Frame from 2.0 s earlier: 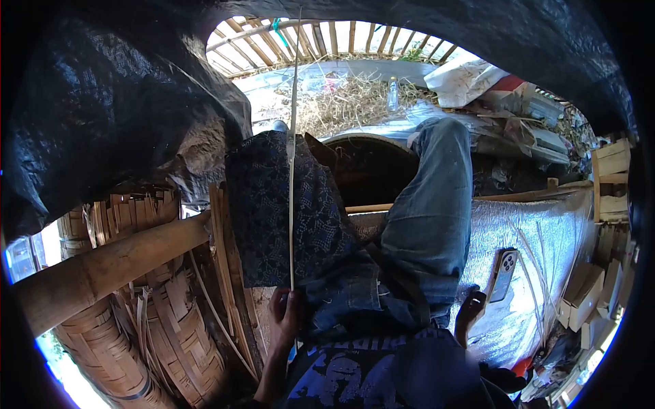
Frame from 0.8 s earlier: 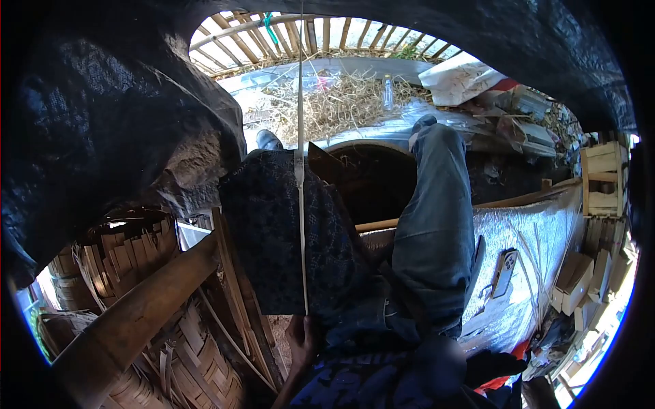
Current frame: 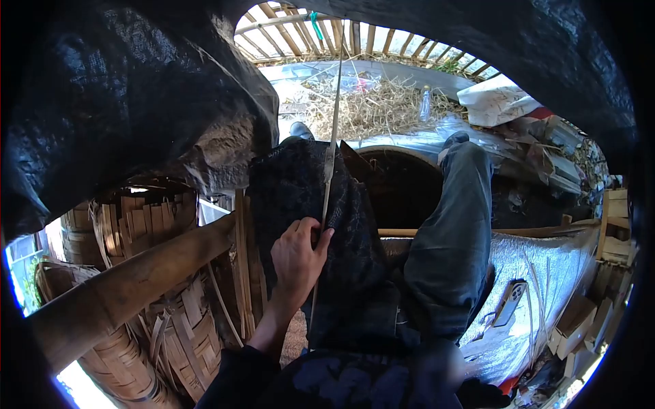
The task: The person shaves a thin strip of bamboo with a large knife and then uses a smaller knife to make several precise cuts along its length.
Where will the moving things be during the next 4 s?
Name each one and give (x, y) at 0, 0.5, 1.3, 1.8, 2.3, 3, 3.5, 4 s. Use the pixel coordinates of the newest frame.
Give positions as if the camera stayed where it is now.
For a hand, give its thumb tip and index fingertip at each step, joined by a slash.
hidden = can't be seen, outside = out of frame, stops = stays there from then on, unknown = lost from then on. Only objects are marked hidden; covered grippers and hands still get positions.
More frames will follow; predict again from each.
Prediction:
thin bamboo strip: (329, 174) (336, 174) (319, 208) (308, 212) (313, 216) (315, 214) (316, 209) (315, 207)
small knife with blue handle: hidden (474, 261) (340, 246) (337, 258) (337, 262) (336, 259) (361, 203) (343, 199)
left hand: (330, 230)/(315, 231) (334, 221)/(323, 224) (317, 267)/(329, 265) (305, 272)/(319, 270) (314, 272)/(326, 271) (318, 272)/(329, 273) (316, 271)/(327, 271) (315, 268)/(327, 266)
right hand: (470, 336)/(482, 329) (458, 298)/(460, 282) (357, 257)/(369, 248) (348, 272)/(367, 262) (345, 272)/(366, 265) (345, 268)/(364, 263) (360, 201)/(371, 221) (357, 198)/(355, 229)

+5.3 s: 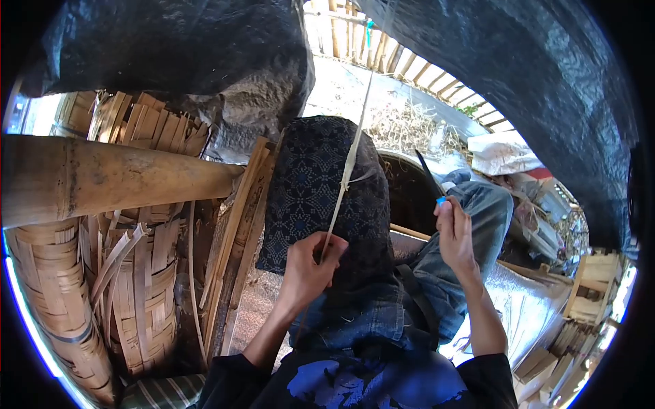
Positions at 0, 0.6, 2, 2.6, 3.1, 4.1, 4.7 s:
small knife with blue handle: (436, 188) (360, 186) (387, 193) (370, 194) (382, 201) (354, 218) (354, 214)
left hand: (336, 240)/(342, 247) (326, 230)/(335, 243) (336, 230)/(338, 240) (349, 200)/(322, 201) (330, 195)/(324, 196) (325, 194)/(324, 194) (321, 193)/(321, 193)
right hand: (446, 202)/(443, 214) (373, 189)/(381, 195) (404, 197)/(418, 206) (382, 201)/(397, 212) (397, 206)/(408, 218) (360, 234)/(374, 242) (357, 226)/(372, 239)

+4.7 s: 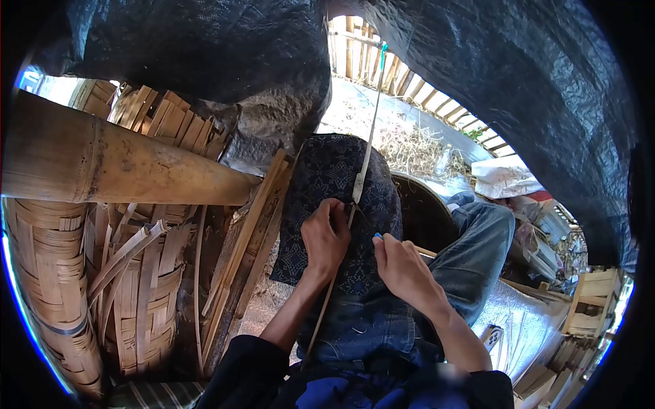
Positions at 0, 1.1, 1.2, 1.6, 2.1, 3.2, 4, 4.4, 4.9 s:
thin bamboo strip: (358, 188) (350, 200) (350, 200) (351, 203) (349, 184) (361, 190) (367, 192) (354, 180) (366, 191)
small knife with blue handle: (372, 227) (379, 237) (403, 228) (394, 234) (371, 236) (383, 218) (374, 218) (367, 213) (361, 237)
left hand: (340, 206)/(340, 206) (301, 184)/(304, 181) (290, 185)/(285, 166) (325, 293)/(314, 293) (326, 266)/(331, 271) (323, 283)/(334, 292) (336, 288)/(346, 292) (332, 277)/(341, 286) (340, 282)/(343, 285)
right hand: (375, 239)/(387, 252) (386, 255)/(393, 261) (415, 254)/(417, 243) (402, 248)/(406, 243) (385, 245)/(394, 245) (391, 231)/(403, 239) (376, 228)/(395, 237) (377, 226)/(389, 231) (367, 248)/(386, 256)

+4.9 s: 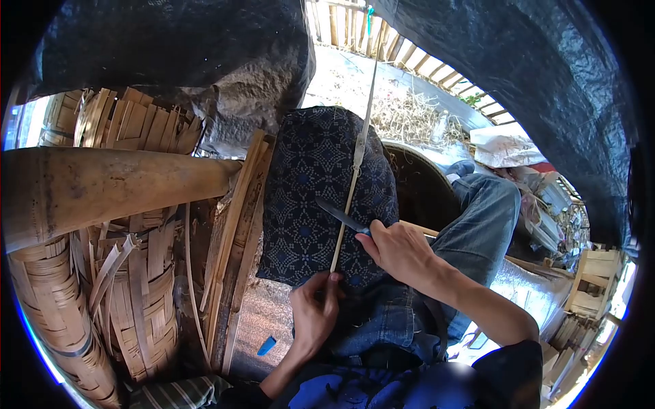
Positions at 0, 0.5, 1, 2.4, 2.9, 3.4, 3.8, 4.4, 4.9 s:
thin bamboo strip: (356, 171) (346, 163) (343, 160) (346, 155) (349, 157) (362, 161) (357, 159) (353, 152) (352, 156)
small knife with blue handle: (353, 224) (352, 213) (347, 204) (350, 193) (364, 177) (375, 182) (410, 159) (405, 142) (367, 176)
left hand: (333, 276)/(337, 277) (320, 275)/(334, 281) (317, 276)/(333, 280) (324, 272)/(338, 279) (326, 273)/(339, 280) (332, 283)/(335, 281) (329, 281)/(336, 279) stops
right hand: (360, 236)/(383, 243) (364, 225)/(384, 226) (355, 211)/(380, 213) (366, 187)/(379, 200) (376, 184)/(387, 185) (392, 188)/(405, 198) (414, 170)/(426, 172) (406, 161)/(405, 174) (380, 183)/(389, 186)

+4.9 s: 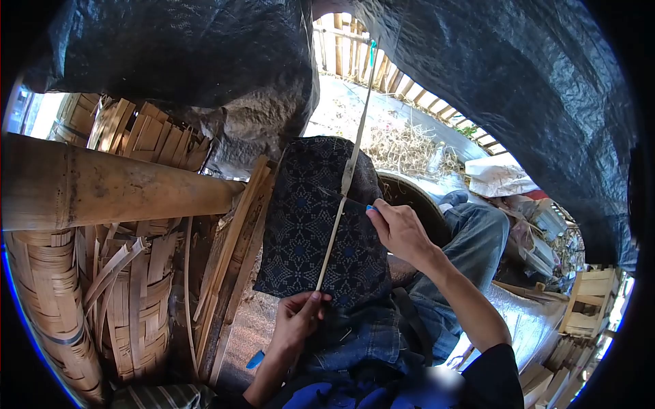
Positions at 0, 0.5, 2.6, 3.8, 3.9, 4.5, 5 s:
thin bamboo strip: (346, 185) (344, 184) (352, 186) (366, 188) (367, 186) (353, 182) (353, 182)
small knife with blue handle: (358, 203) (405, 223) (381, 205) (395, 214) (394, 220) (366, 227) (375, 205)
left hand: (317, 293)/(330, 299) (319, 292)/(330, 298) (328, 290)/(336, 298) (332, 291)/(340, 296) (334, 290)/(341, 297) (328, 289)/(337, 296) (327, 289)/(337, 296)
right hand: (370, 210)/(378, 213) (410, 235)/(421, 235) (386, 209)/(396, 217) (401, 225)/(413, 220) (401, 229)/(413, 226) (376, 224)/(389, 244) (384, 212)/(389, 216)

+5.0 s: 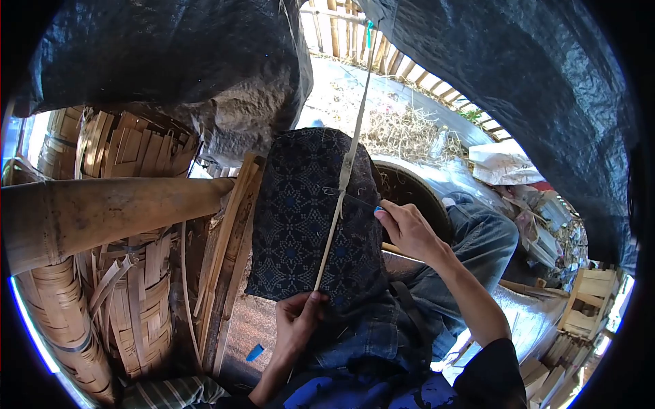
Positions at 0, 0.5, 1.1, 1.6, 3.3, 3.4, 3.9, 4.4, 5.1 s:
small knife with blue handle: (367, 204) (352, 227) (368, 200) (346, 279) (361, 191) (359, 191) (386, 209) (371, 207) (365, 200)
right hand: (376, 213)/(383, 216) (363, 226)/(374, 248) (372, 213)/(385, 210) (357, 270)/(372, 258) (374, 191)/(380, 194) (370, 193)/(377, 192) (391, 220)/(406, 215) (382, 210)/(393, 226) (373, 208)/(385, 212)

